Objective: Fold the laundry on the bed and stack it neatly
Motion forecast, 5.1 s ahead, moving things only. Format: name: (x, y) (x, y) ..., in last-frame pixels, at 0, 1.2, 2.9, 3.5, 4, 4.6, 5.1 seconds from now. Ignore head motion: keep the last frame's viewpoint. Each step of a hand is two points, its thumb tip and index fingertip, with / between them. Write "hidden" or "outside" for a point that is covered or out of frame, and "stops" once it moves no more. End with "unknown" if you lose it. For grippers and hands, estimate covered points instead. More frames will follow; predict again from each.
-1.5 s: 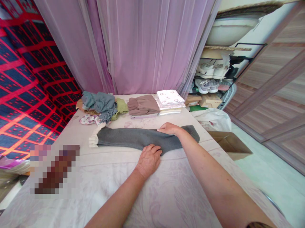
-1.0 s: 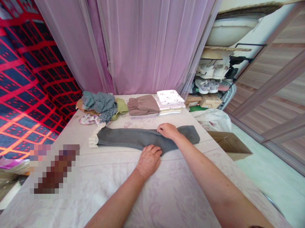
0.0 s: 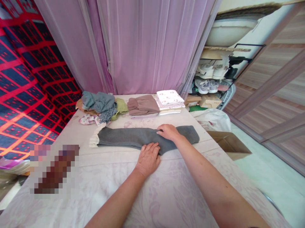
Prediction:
left hand: (157, 156)/(161, 149) (167, 157)/(163, 156) (106, 133)/(106, 141) unknown
right hand: (156, 131)/(156, 130) (164, 147)/(160, 149) (153, 145)/(151, 135) (152, 145)/(150, 136) (165, 143)/(163, 135) (189, 137)/(184, 136) (185, 138)/(184, 139)

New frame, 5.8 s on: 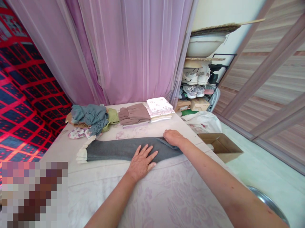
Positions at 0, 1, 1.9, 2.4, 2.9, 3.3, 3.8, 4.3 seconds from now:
left hand: (156, 164)/(158, 152) (159, 168)/(159, 153) (158, 167)/(159, 155) (159, 167)/(160, 154) (158, 166)/(159, 154) (158, 166)/(160, 154) (158, 166)/(159, 152) (164, 167)/(162, 152)
right hand: (166, 137)/(165, 139) (151, 135)/(151, 137) (146, 137)/(145, 138) (161, 136)/(160, 136) (160, 142)/(160, 143) (160, 135)/(160, 136) (164, 138)/(167, 139) (171, 134)/(173, 136)

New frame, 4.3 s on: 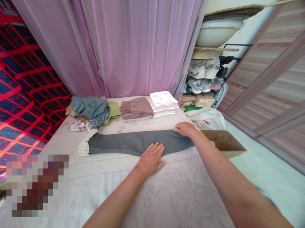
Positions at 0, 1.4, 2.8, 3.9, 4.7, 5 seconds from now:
gray leggings with cream ruffled cuffs: (139, 141) (146, 143) (143, 138) (142, 142) stops
right hand: (174, 130)/(175, 132) (159, 155)/(156, 155) (166, 150)/(163, 153) (175, 137)/(171, 135) (164, 129)/(164, 130) (168, 130)/(168, 130)

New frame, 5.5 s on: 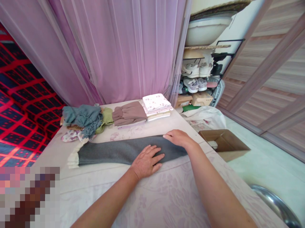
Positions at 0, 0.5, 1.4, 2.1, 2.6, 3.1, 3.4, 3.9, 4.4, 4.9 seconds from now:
gray leggings with cream ruffled cuffs: (135, 149) (135, 149) (136, 150) (136, 148) (135, 150) (141, 151) (140, 150) (140, 151) (142, 152) (143, 152)
left hand: (161, 165)/(164, 156) (162, 165)/(165, 153) (162, 165)/(166, 157) (165, 166)/(164, 153) (162, 162)/(162, 149) (136, 150)/(141, 149) (139, 164)/(143, 163) (143, 169)/(147, 166) (154, 160)/(156, 159) (157, 172)/(160, 172)
right hand: (164, 136)/(166, 141) (164, 134)/(164, 135) (175, 141)/(173, 141) (180, 136)/(182, 132) (179, 138)/(181, 132) (185, 149)/(186, 149) (191, 153)/(190, 153) (193, 158)/(189, 155) (194, 159)/(190, 155) (198, 156)/(189, 154)

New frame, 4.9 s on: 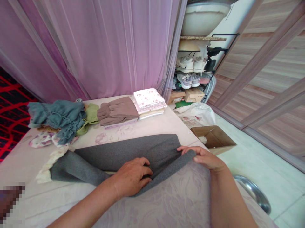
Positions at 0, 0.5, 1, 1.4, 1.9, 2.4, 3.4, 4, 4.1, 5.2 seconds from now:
gray leggings with cream ruffled cuffs: (133, 156) (132, 165) (132, 170) (132, 173) (133, 171) (128, 166) (138, 164) (138, 163) (136, 161) (141, 157)
left hand: (150, 179)/(153, 178) (152, 188)/(154, 180) (145, 175)/(150, 177) (137, 145)/(135, 136) (152, 138)/(149, 137) (145, 134)/(147, 129) (119, 153)/(118, 146) (99, 138)/(96, 138) (97, 131)/(94, 131) (141, 174)/(147, 162)
right hand: (194, 159)/(183, 156) (182, 152)/(179, 158) (170, 163)/(168, 165) (164, 173)/(166, 179) (163, 170)/(165, 176) (166, 160)/(165, 163) (180, 142)/(182, 139) (178, 144)/(177, 138) (177, 143)/(177, 137) (179, 146)/(174, 143)

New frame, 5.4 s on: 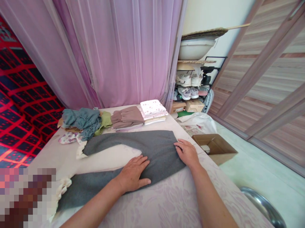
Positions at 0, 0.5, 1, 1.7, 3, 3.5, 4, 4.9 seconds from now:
gray leggings with cream ruffled cuffs: (145, 156) (143, 158) (143, 155) (138, 139) (148, 132) (142, 138) (136, 143) (138, 142)
left hand: (149, 183)/(150, 163) (137, 196)/(144, 170) (134, 171)/(138, 172) (132, 130)/(132, 127) (139, 129)/(140, 128) (133, 134)/(134, 133) (128, 139)/(125, 137) (130, 139)/(132, 131)
right hand: (177, 147)/(173, 145) (164, 153)/(160, 150) (166, 148)/(164, 150) (176, 146)/(174, 137) (180, 125)/(188, 115) (181, 122)/(184, 116) (172, 132)/(183, 120) (182, 128)/(174, 118)

